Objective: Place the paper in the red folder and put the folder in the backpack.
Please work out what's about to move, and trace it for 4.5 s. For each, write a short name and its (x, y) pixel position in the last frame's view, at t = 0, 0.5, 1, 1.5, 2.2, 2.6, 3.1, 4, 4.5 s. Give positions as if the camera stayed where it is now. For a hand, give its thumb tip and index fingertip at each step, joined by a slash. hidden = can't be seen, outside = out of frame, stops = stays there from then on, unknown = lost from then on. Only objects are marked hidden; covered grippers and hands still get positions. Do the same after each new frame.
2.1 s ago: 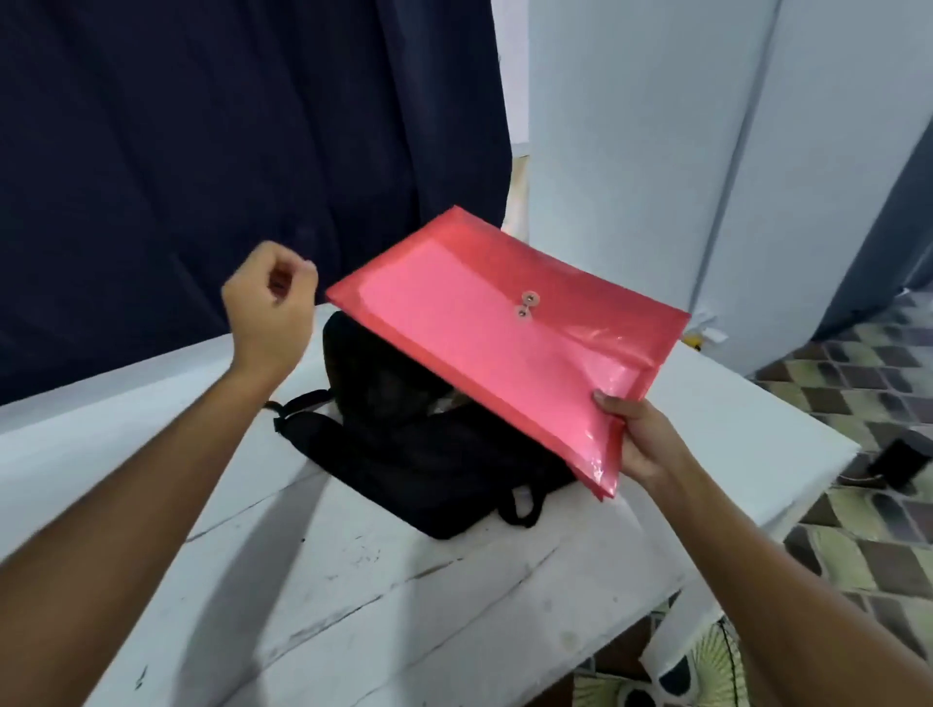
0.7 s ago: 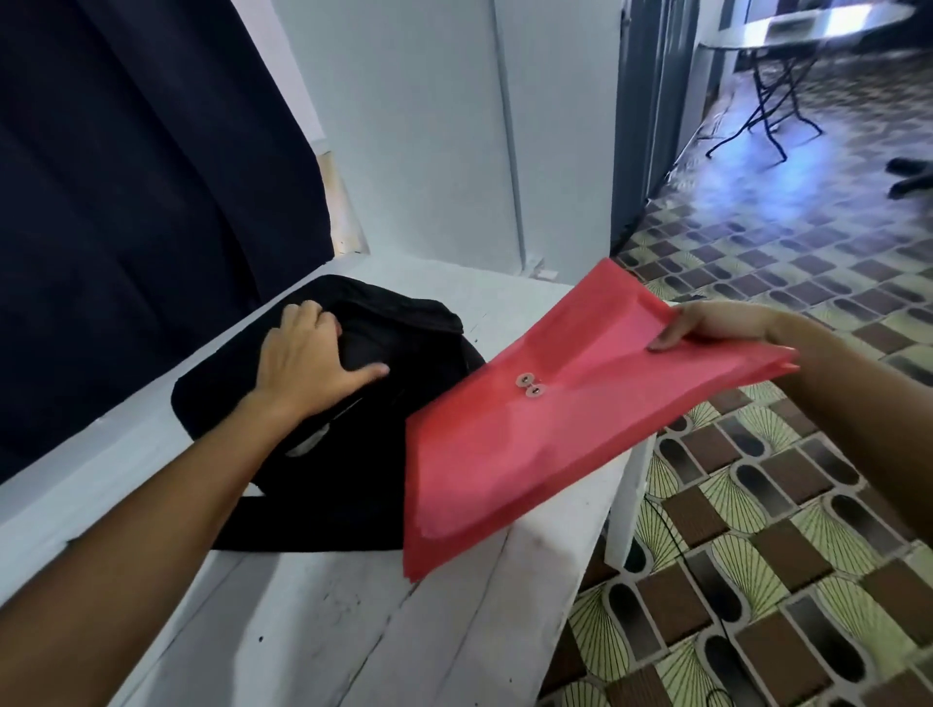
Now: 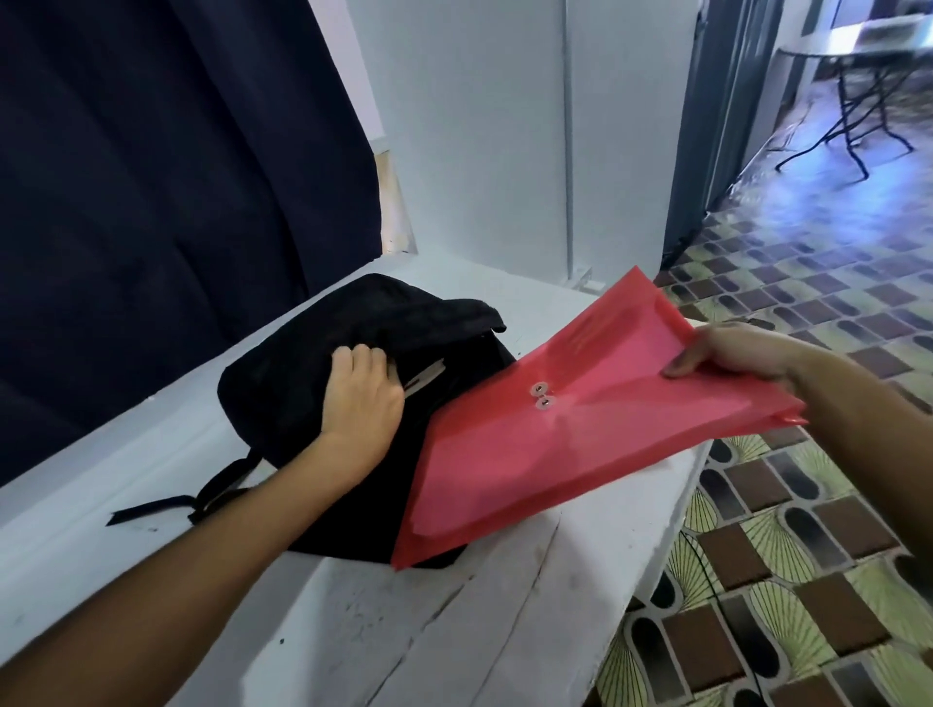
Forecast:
red plastic folder: (576, 413) (571, 397) (575, 397) (575, 398) (545, 384) (552, 391) (554, 392) (552, 371) (515, 330)
black backpack: (357, 408) (364, 411) (362, 411) (361, 408) (362, 405) (358, 413) (361, 410) (361, 401) (364, 371)
left hand: (376, 392)/(375, 387) (423, 391)/(392, 335) (412, 454)/(373, 349) (395, 432)/(368, 339) (361, 355)/(338, 300) (396, 390)/(361, 333) (409, 407)/(405, 400) (379, 382)/(380, 385) (359, 353)/(359, 357)
right hand: (669, 374)/(655, 374) (657, 357)/(642, 353) (660, 359)/(646, 353) (660, 365)/(647, 352) (629, 361)/(603, 331) (632, 369)/(609, 333) (635, 370)/(612, 335) (635, 356)/(613, 318) (611, 315)/(579, 278)

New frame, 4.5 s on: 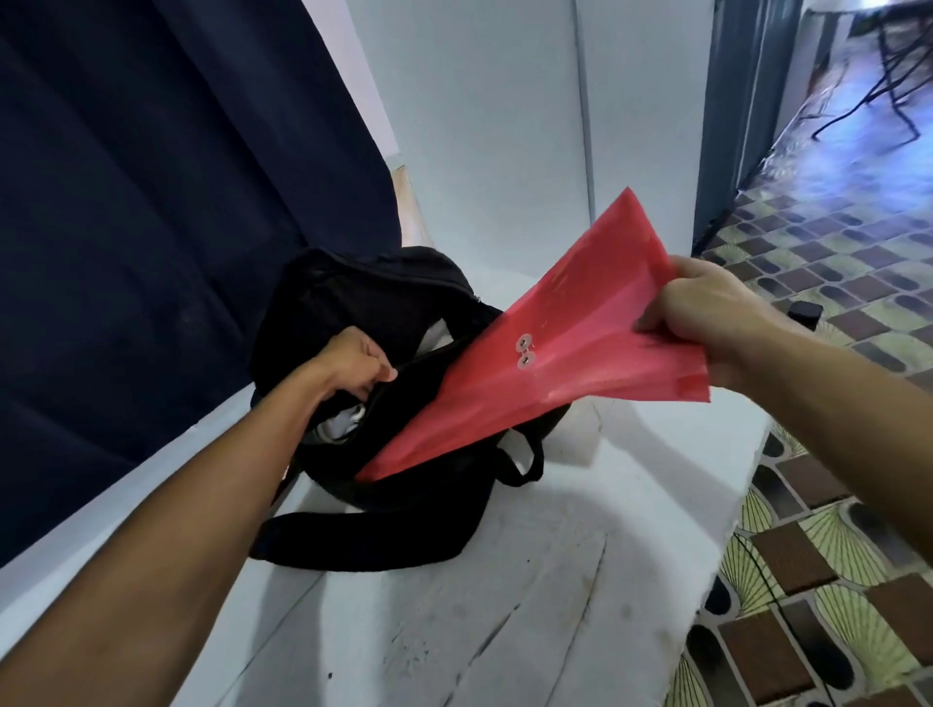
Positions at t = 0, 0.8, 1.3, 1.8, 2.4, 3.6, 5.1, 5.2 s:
red plastic folder: (547, 350) (456, 398) (427, 412) (450, 447) hidden hidden hidden hidden
black backpack: (394, 394) (394, 388) (401, 393) (417, 436) (433, 432) (449, 426) (457, 422) (456, 423)
left hand: (388, 375)/(388, 381) (394, 367)/(394, 370) (390, 367)/(388, 379) (416, 410)/(417, 419) (443, 553)/(459, 558) (470, 361)/(475, 370) (453, 411)/(443, 385) (445, 411)/(434, 386)
right hand: (650, 328)/(612, 291) (502, 380)/(484, 350) (453, 408)/(441, 392) (509, 384)/(486, 365) (517, 363)/(489, 353) (492, 355)/(483, 348) (467, 385)/(445, 385) (459, 388)/(435, 387)

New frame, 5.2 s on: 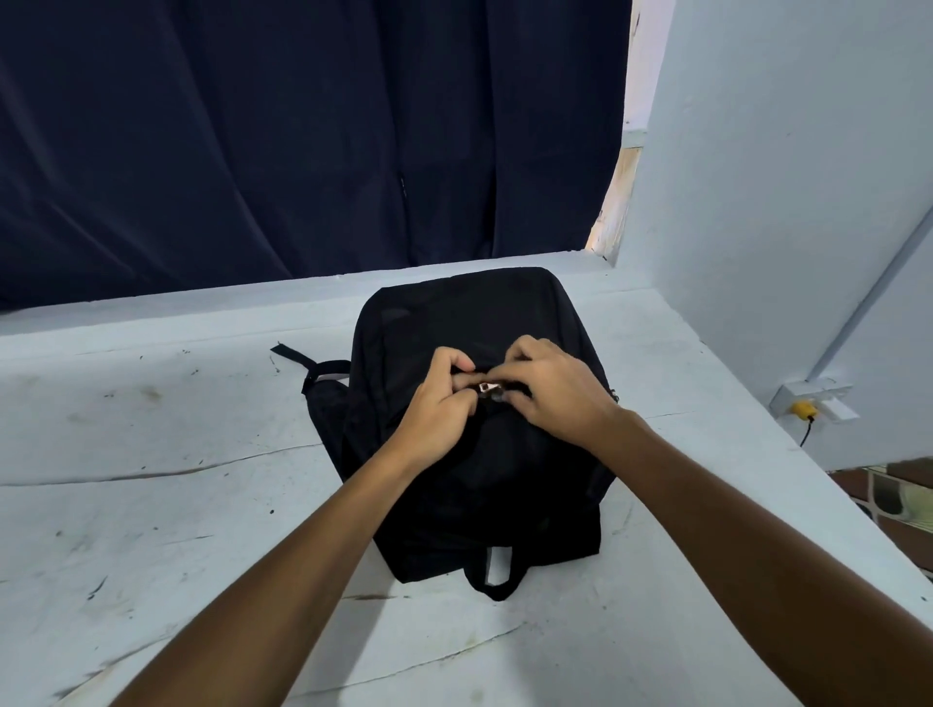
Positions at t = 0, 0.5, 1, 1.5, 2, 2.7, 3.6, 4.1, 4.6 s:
left hand: (469, 403)/(477, 375) (509, 405)/(519, 411) (539, 395)/(529, 379) (504, 388)/(501, 387) (396, 398)/(382, 378) (601, 430)/(613, 402) (477, 546)/(482, 528) (345, 520)/(345, 519) (329, 420)/(329, 417)
right hand: (505, 393)/(487, 376) (529, 406)/(526, 410) (530, 384)/(518, 380) (537, 402)/(533, 387) (568, 384)/(557, 380) (627, 483)/(625, 492) (504, 553)/(486, 549) (513, 546)/(499, 533) (459, 571)/(441, 571)

